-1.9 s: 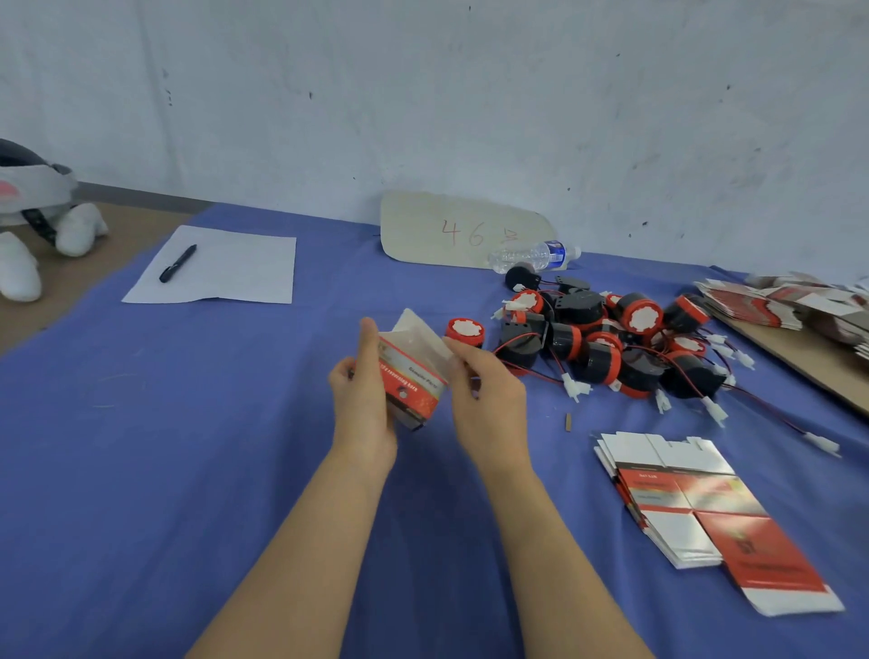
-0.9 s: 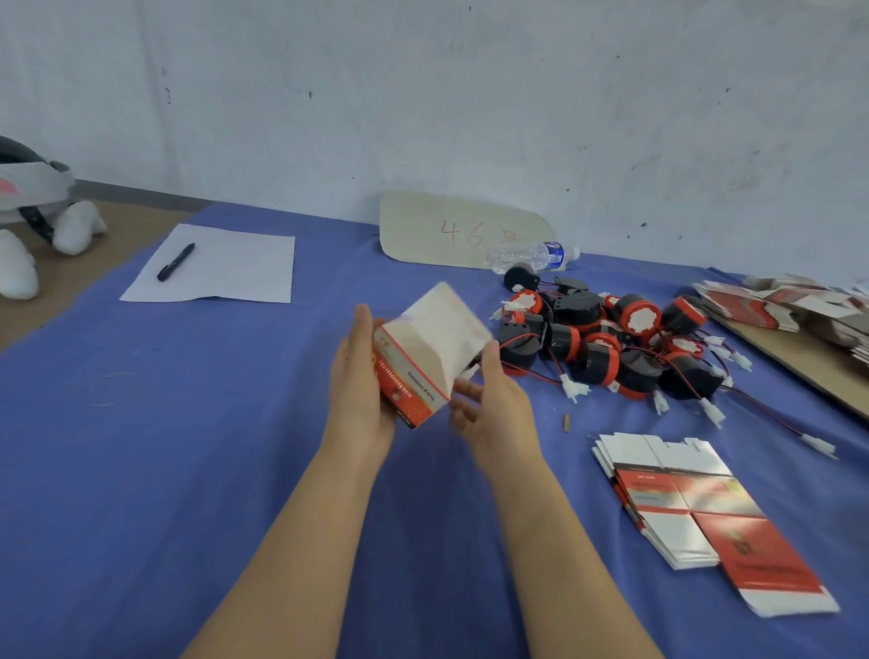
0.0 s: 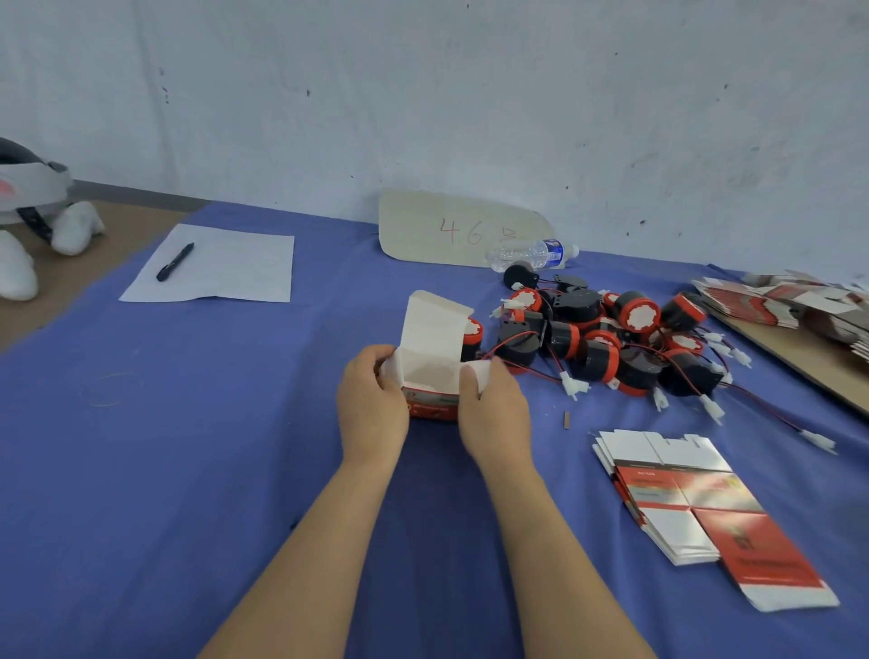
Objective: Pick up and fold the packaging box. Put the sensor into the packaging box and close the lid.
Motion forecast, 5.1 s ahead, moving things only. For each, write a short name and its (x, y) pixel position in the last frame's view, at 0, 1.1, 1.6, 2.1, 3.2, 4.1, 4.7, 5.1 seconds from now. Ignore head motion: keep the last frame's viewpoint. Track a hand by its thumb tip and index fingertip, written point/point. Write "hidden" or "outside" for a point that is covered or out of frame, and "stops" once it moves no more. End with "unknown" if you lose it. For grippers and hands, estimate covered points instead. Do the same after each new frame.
red and white packaging box: (434, 380) (403, 376) (421, 375) (425, 382) (421, 370) (435, 386) stops
red and black wired sensor: hidden (541, 370) (536, 365) (539, 349) (407, 381) (421, 384) stops
left hand: (377, 367)/(390, 344) (359, 364)/(344, 347) (379, 360)/(373, 364) (377, 366)/(384, 349) (416, 366)/(406, 359) stops
right hand: (469, 364)/(480, 361) (579, 374)/(556, 383) (520, 381)/(555, 347) (521, 348)/(561, 334) (431, 381)/(428, 395) (449, 350)/(457, 372) (504, 334)/(499, 325) (478, 344)/(481, 342)

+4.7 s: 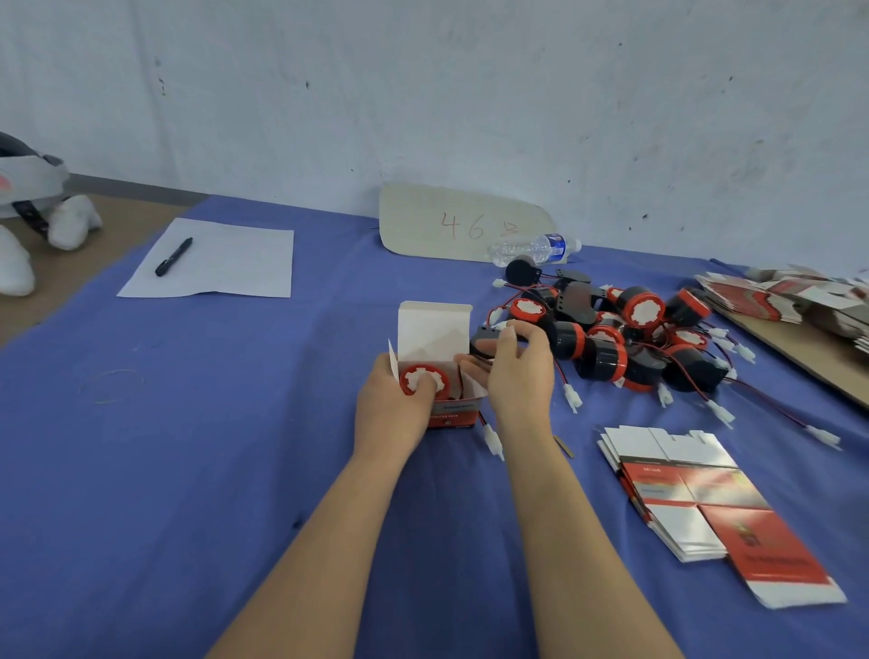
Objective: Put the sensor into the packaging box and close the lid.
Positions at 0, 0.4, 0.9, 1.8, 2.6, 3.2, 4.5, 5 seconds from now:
red and white packaging box: (439, 385) (440, 384) (441, 386) (443, 386) (440, 383) (452, 388) stops
red and black wired sensor: (424, 382) (425, 381) (424, 382) (426, 382) (424, 384) (445, 386) hidden hidden
left hand: (424, 368)/(414, 360) (424, 367)/(411, 362) (421, 368)/(414, 361) (425, 369)/(414, 362) (423, 374)/(410, 372) (428, 358)/(433, 369) (439, 379)/(457, 361) (447, 358)/(441, 341)
right hand: (508, 331)/(503, 321) (482, 341)/(485, 338) (470, 364)/(466, 369) (488, 357)/(478, 364) (454, 371)/(447, 373) (480, 364)/(468, 360) (472, 369)/(458, 364) (472, 367)/(458, 365)

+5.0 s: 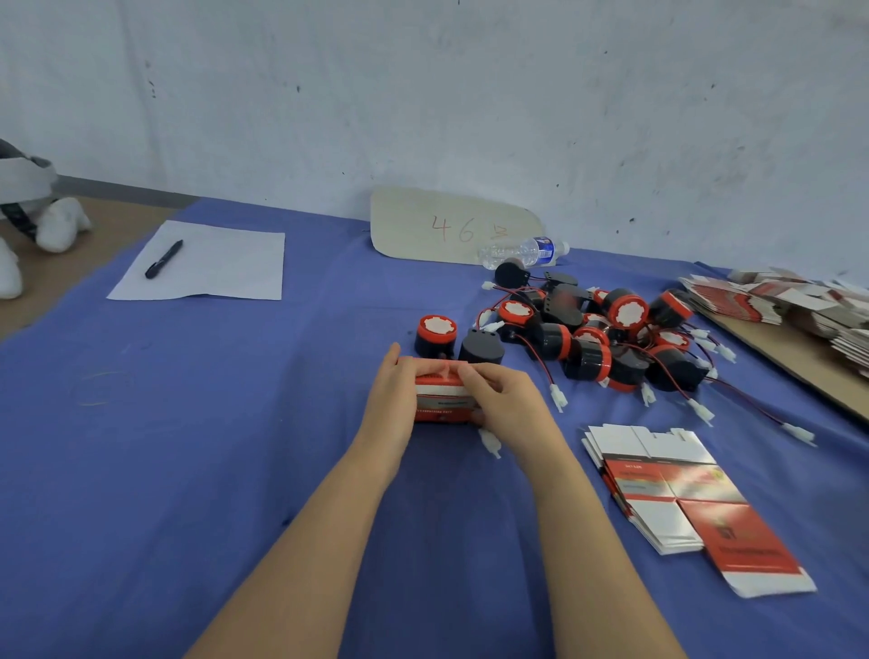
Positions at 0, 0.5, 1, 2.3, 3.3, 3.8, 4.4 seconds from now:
red and white packaging box: (443, 393) (436, 378) (436, 379) (434, 367) (384, 365) (383, 364) (394, 368)
left hand: (435, 358)/(429, 342) (413, 367)/(393, 346) (402, 374)/(418, 344) (421, 334)/(402, 334) (368, 328)/(392, 352) (366, 330)/(393, 353) (347, 332)/(385, 342)
right hand: (459, 366)/(445, 365) (469, 371)/(444, 369) (455, 365)/(454, 348) (434, 362)/(441, 333) (404, 372)/(399, 335) (398, 376)/(394, 336) (395, 380)/(408, 328)

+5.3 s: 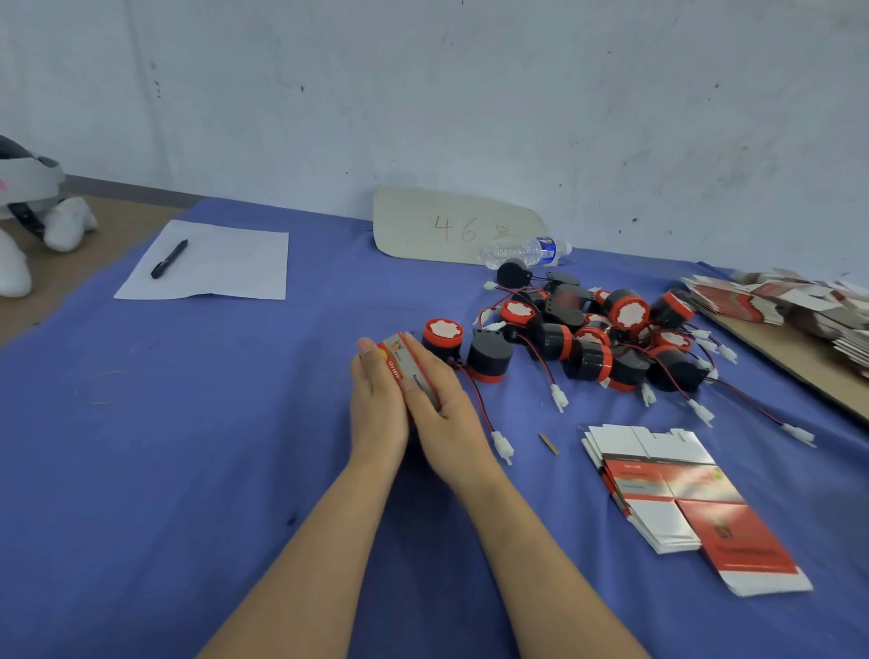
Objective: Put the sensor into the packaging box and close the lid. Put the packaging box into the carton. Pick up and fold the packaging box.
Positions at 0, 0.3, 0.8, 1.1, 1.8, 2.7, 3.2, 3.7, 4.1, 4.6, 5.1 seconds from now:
red and white packaging box: (403, 370) (420, 337) hidden hidden hidden hidden hidden hidden hidden hidden hidden
red and white packaging box: (694, 503) (694, 503) (694, 503) (694, 503) (689, 491) (691, 456) (610, 298) (407, 334) (408, 340) (417, 335) (434, 360)
left hand: (365, 333)/(395, 347) (372, 298)/(410, 304) outside outside (659, 439)/(639, 438) (653, 410)/(578, 374) (593, 218)/(546, 251) (378, 285)/(357, 293) (367, 322)/(356, 324) (381, 312)/(408, 294) (407, 328)/(412, 302)
right hand: (401, 378)/(399, 334) (423, 362)/(438, 325) unknown

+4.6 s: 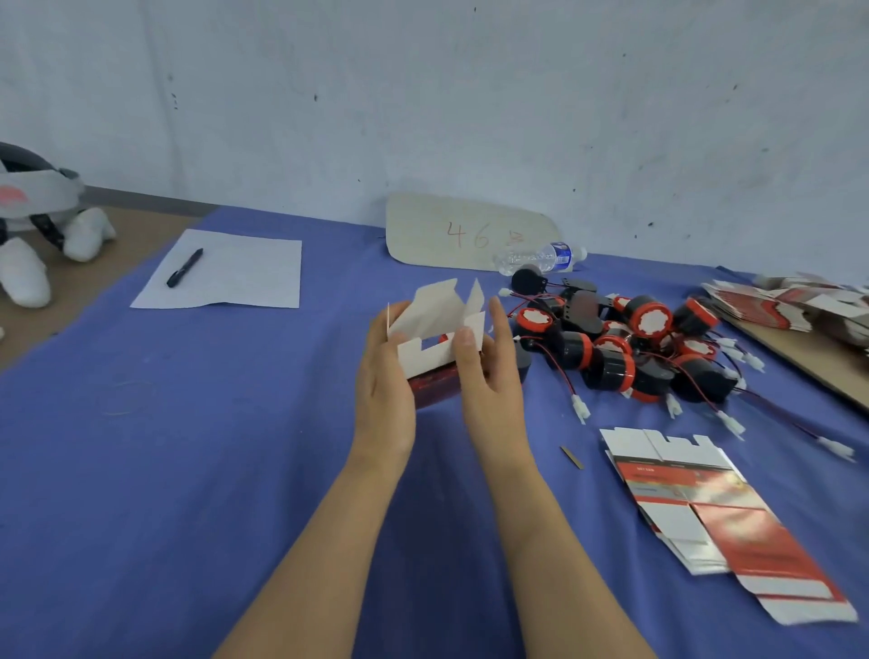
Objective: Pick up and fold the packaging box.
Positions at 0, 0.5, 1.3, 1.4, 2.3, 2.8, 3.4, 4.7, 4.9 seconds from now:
red and white packaging box: (434, 347) (452, 372) (420, 385) (422, 383) (434, 350) (423, 371) (457, 353) (414, 369) (432, 361)
left hand: (399, 323)/(425, 304) (423, 339)/(428, 312) (363, 335)/(408, 329) (353, 330)/(400, 324) (370, 317)/(383, 290) (397, 328)/(417, 328) (435, 338)/(424, 308) (353, 315)/(421, 319) (396, 341)/(409, 326)
right hand: (462, 331)/(483, 294) (472, 376)/(465, 322) (414, 363)/(417, 373) (412, 375)/(420, 350) (473, 327)/(458, 311) (410, 374)/(423, 355) (482, 349)/(478, 310) (453, 350)/(439, 379) (437, 346)/(433, 355)

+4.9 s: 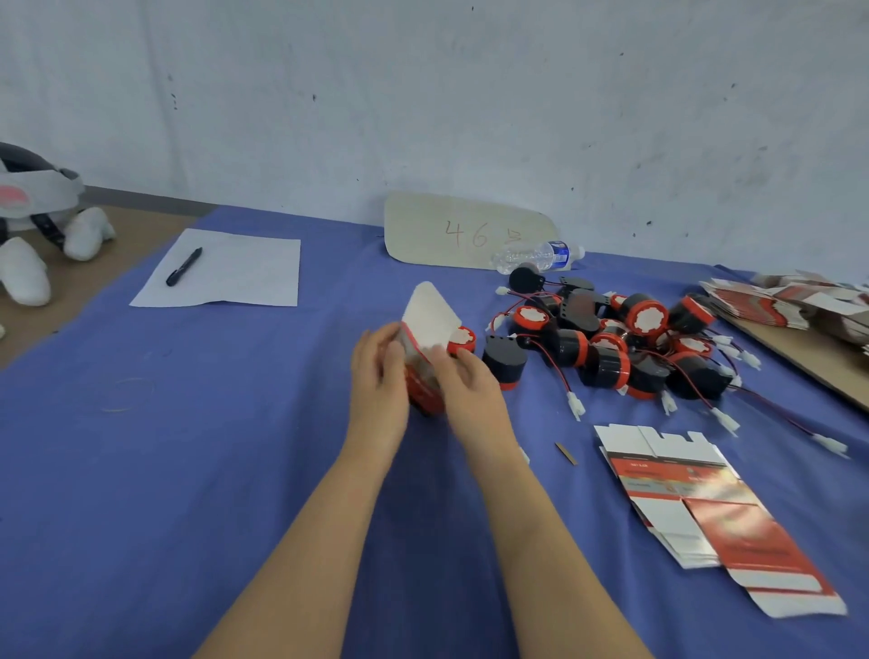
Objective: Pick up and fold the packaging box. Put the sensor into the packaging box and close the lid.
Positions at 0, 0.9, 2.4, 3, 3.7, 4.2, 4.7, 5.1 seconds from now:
red and white packaging box: (426, 357) (421, 383) (357, 368) (414, 385) (418, 377) (430, 387) stops
red and black wired sensor: (462, 341) (462, 341) (428, 335) (428, 338) (408, 382) (414, 385) stops
left hand: (391, 339)/(405, 324) (350, 366)/(341, 348) (312, 365)/(326, 346) (375, 346)/(400, 354) (405, 378)/(403, 358) (410, 377)/(405, 358) stops
right hand: (433, 343)/(429, 352) (488, 363)/(476, 364) (443, 358)/(449, 333) (408, 355)/(435, 307) (430, 376)/(427, 369) (511, 334)/(528, 315) (498, 331)/(488, 318) (472, 353)/(463, 320)

